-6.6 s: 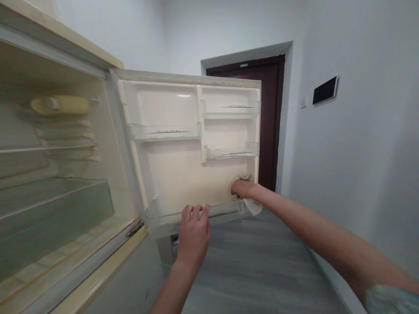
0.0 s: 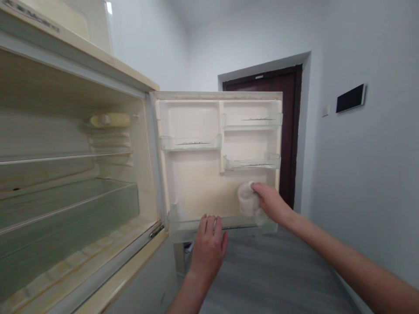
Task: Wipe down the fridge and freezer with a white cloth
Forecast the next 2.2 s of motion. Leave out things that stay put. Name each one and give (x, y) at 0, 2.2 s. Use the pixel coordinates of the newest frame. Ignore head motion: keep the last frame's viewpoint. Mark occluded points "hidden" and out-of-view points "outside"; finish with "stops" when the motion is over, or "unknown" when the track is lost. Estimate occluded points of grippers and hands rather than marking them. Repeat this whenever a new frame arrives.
large white fridge door: (221, 161) outside

